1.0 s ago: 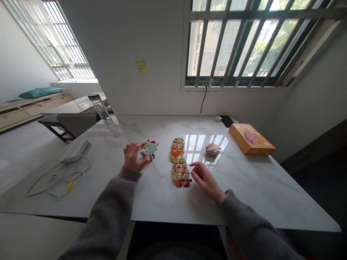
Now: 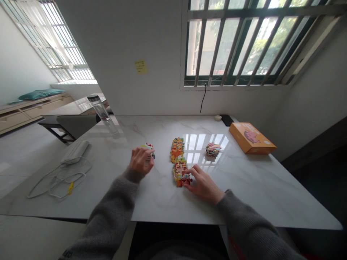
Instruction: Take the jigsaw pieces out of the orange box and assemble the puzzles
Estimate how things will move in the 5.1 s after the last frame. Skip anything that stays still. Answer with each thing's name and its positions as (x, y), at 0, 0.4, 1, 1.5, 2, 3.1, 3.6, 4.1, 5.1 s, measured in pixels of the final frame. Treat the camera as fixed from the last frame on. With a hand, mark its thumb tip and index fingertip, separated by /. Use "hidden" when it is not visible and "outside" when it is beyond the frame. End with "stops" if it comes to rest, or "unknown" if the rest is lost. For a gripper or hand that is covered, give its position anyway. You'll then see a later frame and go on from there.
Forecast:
red and white jigsaw piece: (184, 181) (185, 179) (184, 173) (206, 153) (212, 147) stops
yellow-edged fence jigsaw piece: hidden hidden (183, 181) (183, 181) (183, 181) (183, 180) (181, 176) (153, 155) (146, 147)
left hand: (152, 158)/(154, 152) (185, 188)/(187, 175) (181, 179)/(181, 166) (178, 175)/(180, 164) (177, 174)/(181, 168) (179, 186)/(180, 174) (179, 180)/(180, 171) (152, 158)/(154, 149) (141, 151)/(139, 148)
right hand: (187, 184)/(185, 175) (187, 183)/(189, 179) (188, 179)/(186, 172) (208, 158)/(206, 152) (218, 149)/(215, 146) (187, 176)/(190, 177) (186, 166)/(189, 172) (190, 164)/(188, 165) (189, 165)/(186, 164)

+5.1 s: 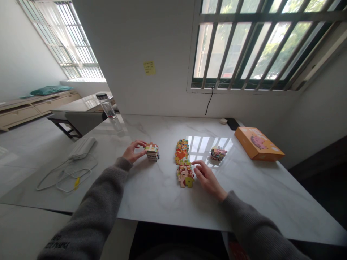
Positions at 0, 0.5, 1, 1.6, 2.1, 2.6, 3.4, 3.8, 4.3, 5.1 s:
pink and lime jigsaw piece: (187, 181) (187, 181) (186, 181) (189, 181) (195, 168) (218, 150) stops
pale pink and maroon jigsaw piece: hidden hidden hidden hidden (187, 178) (187, 178) (187, 179) (187, 178) (188, 170) (189, 170)
left hand: (147, 151)/(145, 148) (171, 167)/(171, 165) (183, 187)/(183, 174) (187, 186)/(188, 177) (185, 180)/(185, 167) (180, 176)/(184, 171) (183, 183)/(186, 178) (186, 184)/(184, 179) (184, 178)/(185, 169) (183, 180)/(185, 167)
right hand: (194, 168)/(192, 167) (192, 174)/(190, 173) (192, 176)/(192, 178) (192, 175)/(192, 176) (198, 172)/(196, 162) (222, 152)/(219, 148) (191, 178)/(189, 179) (192, 173)/(191, 173) (191, 171)/(195, 176) (198, 170)/(194, 167)

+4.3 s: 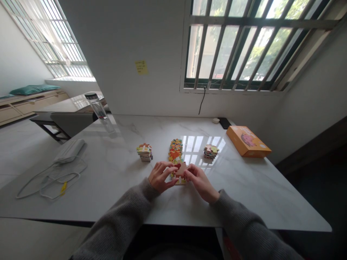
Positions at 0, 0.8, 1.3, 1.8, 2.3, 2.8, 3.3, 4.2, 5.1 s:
pale pink and maroon jigsaw piece: (180, 169) (181, 169) (210, 149) stops
brown and white fence jigsaw piece: (181, 181) (181, 181) (181, 181) (181, 181) (181, 178) (179, 174) (145, 147) stops
left hand: (177, 177)/(177, 168) (176, 179)/(178, 166) (173, 178)/(178, 173) (175, 184)/(177, 178) (175, 184)/(178, 178) (171, 178)/(176, 172) (139, 151)/(141, 148) (178, 185)/(178, 173) (178, 179)/(179, 170)
right hand: (184, 170)/(187, 175) (191, 169)/(187, 166) (215, 151)/(213, 149) (199, 164)/(195, 162) (185, 172)/(188, 176) (183, 168)/(186, 172) (183, 172)/(181, 171) (185, 175)/(187, 177) (187, 170)/(187, 167)

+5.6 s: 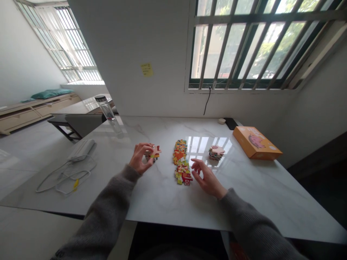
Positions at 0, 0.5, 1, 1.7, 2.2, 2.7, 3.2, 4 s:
pink and orange jigsaw piece: (155, 152) (150, 147) stops
red barn jigsaw piece: (185, 178) (185, 178) (186, 178) (186, 178) (185, 172) (208, 154) (215, 150) (216, 150)
left hand: (151, 158)/(153, 152) (144, 151)/(146, 147) (159, 159)/(162, 157) (179, 184)/(184, 172) (180, 180)/(182, 168) (179, 177)/(182, 166) (178, 176)/(181, 168) (181, 182)/(181, 171)
right hand: (194, 171)/(191, 161) (194, 172)/(191, 160) (188, 180)/(187, 172) (190, 174)/(193, 178) (191, 174)/(187, 167) (210, 159)/(208, 152) (223, 153)/(220, 149) (191, 176)/(189, 175)

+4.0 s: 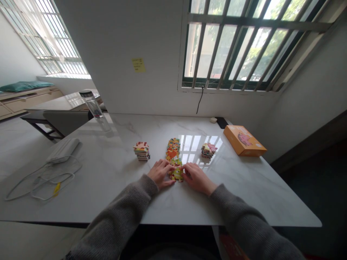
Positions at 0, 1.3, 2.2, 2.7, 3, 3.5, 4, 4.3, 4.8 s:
lime green jigsaw piece: (177, 174) (177, 170) (208, 147) (209, 147) (209, 147) (209, 147) (209, 147) (209, 147) hidden
pink and red patterned jigsaw piece: hidden hidden (176, 175) (176, 175) (177, 173) (179, 173) (178, 172) (188, 156) (208, 147)
right hand: (184, 174)/(182, 173) (179, 178)/(177, 173) (213, 150)/(212, 146) (203, 156)/(199, 153) (180, 172)/(178, 170) (182, 166)/(182, 169) (180, 178)/(178, 170) (193, 161)/(191, 157) (212, 149)/(211, 147)

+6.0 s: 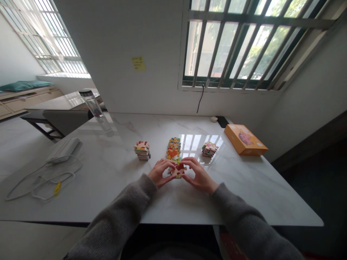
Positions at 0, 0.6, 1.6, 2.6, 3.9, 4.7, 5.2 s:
maroon and cream jigsaw piece: (179, 167) (194, 150) (210, 147) stops
red-spotted cream jigsaw piece: (178, 175) (178, 175) (177, 170) (176, 171) (141, 146) stops
left hand: (175, 175)/(175, 170) (173, 176)/(175, 167) (173, 174)/(177, 171) (169, 179)/(172, 172) (137, 150)/(140, 147) (172, 177)/(172, 166) (175, 170)/(171, 169)
right hand: (182, 173)/(180, 165) (197, 157)/(196, 150) (182, 170)/(177, 166) (178, 179)/(176, 168) (184, 170)/(180, 163) (188, 168)/(184, 160) (188, 167)/(184, 161)

